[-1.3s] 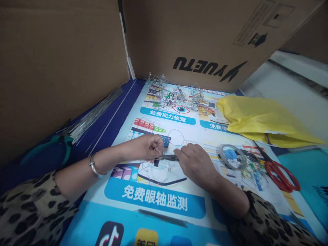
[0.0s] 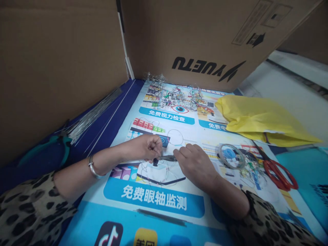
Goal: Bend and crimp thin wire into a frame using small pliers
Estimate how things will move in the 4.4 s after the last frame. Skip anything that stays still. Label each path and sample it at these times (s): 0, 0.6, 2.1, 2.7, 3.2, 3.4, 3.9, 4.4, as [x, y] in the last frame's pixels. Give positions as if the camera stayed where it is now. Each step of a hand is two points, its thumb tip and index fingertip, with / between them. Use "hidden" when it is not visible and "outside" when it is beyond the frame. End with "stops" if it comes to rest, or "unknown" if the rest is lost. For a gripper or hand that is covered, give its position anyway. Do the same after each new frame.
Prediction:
right hand: [180, 156]/[177, 158] [180, 156]/[178, 159] [176, 154]/[173, 154] stops

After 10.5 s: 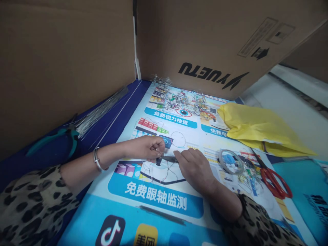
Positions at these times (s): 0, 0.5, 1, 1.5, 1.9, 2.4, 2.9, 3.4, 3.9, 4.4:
small pliers: [172, 159] [171, 159] [171, 159] [171, 159] [172, 157] [176, 151] [172, 154] [169, 156] stops
left hand: [162, 156]/[163, 154] [161, 156]/[163, 154] [156, 148]/[154, 150] [162, 157]/[160, 161] [158, 151]/[156, 155] [158, 147]/[154, 151] stops

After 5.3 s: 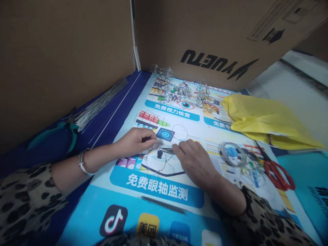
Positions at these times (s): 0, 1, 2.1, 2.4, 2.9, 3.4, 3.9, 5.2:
small pliers: [170, 151] [174, 146] [172, 147] [173, 148] [173, 146] [175, 143] stops
thin looped wire frame: [162, 149] [162, 145] stops
left hand: [157, 141]/[154, 145] [154, 136]/[153, 140] [150, 134]/[148, 136] [148, 133]/[148, 135] [150, 133]/[150, 135] [140, 119]/[141, 119] [144, 111]/[146, 109] [138, 112]/[137, 114]
right hand: [179, 152]/[175, 149] [173, 149]/[173, 142] [180, 149]/[175, 142] [183, 148]/[177, 143] [181, 148]/[176, 142] [181, 146]/[176, 140] [181, 145]/[176, 141] [179, 146]/[175, 143]

